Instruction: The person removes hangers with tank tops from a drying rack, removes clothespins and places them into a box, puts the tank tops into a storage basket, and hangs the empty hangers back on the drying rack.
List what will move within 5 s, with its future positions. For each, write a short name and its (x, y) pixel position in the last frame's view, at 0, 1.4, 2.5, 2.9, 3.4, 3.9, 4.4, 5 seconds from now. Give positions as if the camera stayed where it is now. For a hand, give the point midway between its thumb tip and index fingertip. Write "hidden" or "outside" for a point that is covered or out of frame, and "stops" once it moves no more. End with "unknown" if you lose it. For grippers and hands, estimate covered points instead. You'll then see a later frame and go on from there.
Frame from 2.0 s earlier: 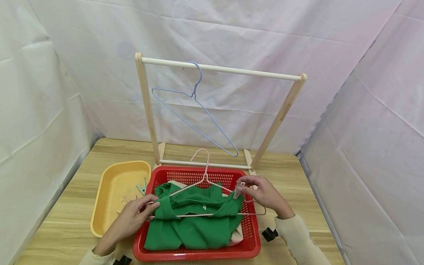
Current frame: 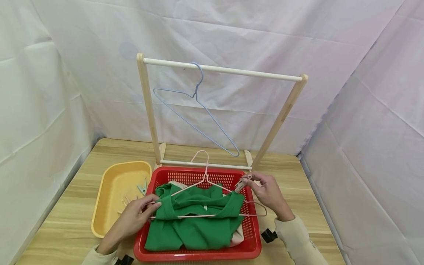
pink clothespin: (242, 183) (228, 167) (198, 178) (189, 179) (175, 180) (166, 179) (159, 179) (155, 177)
right hand: (244, 182) (233, 168) (202, 181) (192, 182) (177, 182) (169, 179) (161, 178) (157, 176)

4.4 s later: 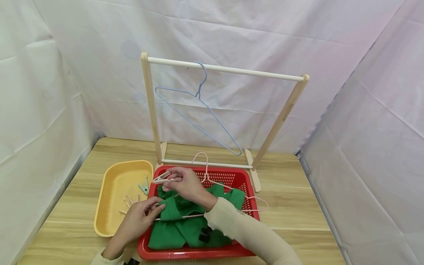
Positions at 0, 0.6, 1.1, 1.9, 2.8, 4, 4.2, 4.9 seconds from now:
pink clothespin: (162, 178) (158, 176) (155, 179) (151, 183) (149, 184) (146, 188) stops
green tank top: (195, 219) (192, 219) (190, 219) (188, 222) (189, 226) (188, 227) (189, 226) (192, 218)
right hand: (164, 177) (160, 175) (154, 180) (149, 184) (146, 185) (139, 189) (140, 189) (153, 184)

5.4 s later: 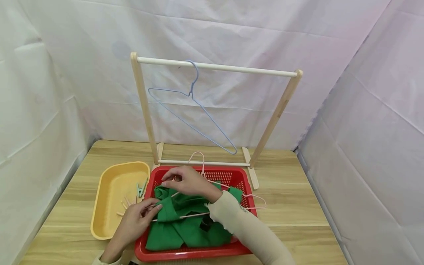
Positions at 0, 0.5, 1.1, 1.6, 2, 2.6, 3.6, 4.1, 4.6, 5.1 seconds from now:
pink wire hanger: (203, 191) (203, 191) (204, 191) (204, 191) (207, 191) (213, 190) (225, 186) (229, 183) (230, 181) (232, 180)
green tank top: (192, 219) (193, 218) (194, 218) (194, 218) (195, 218) (196, 217) (199, 215) stops
left hand: (161, 208) (161, 209) (161, 209) (161, 208) (162, 208) (159, 205) (156, 201) stops
right hand: (161, 185) (180, 181) (207, 177) (214, 185) (217, 187) (224, 187) (237, 184) (240, 183) (241, 182) (244, 180)

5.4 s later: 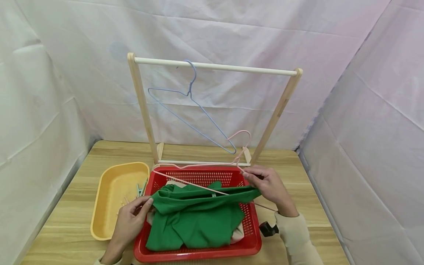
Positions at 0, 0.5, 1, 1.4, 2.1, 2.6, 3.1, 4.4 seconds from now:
pink wire hanger: (231, 175) (220, 171) (213, 173) (208, 165) (209, 155) (216, 149) (235, 137) (272, 133)
right hand: (243, 176) (233, 173) (226, 172) (221, 168) (226, 160) (236, 157) (255, 154) (285, 150)

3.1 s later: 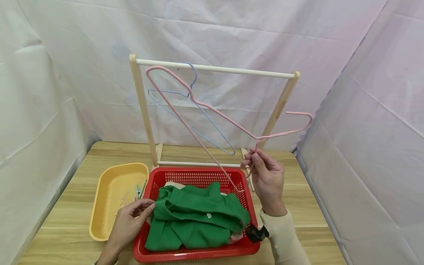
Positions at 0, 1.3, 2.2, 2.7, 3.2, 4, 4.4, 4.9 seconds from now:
pink wire hanger: (235, 138) (271, 134) (262, 139) (261, 138) (258, 135) (252, 128) (255, 118) hidden
left hand: (154, 206) (144, 201) (148, 202) stops
right hand: (255, 154) (284, 150) (274, 151) (269, 148) (264, 143) (257, 132) (261, 121) unknown

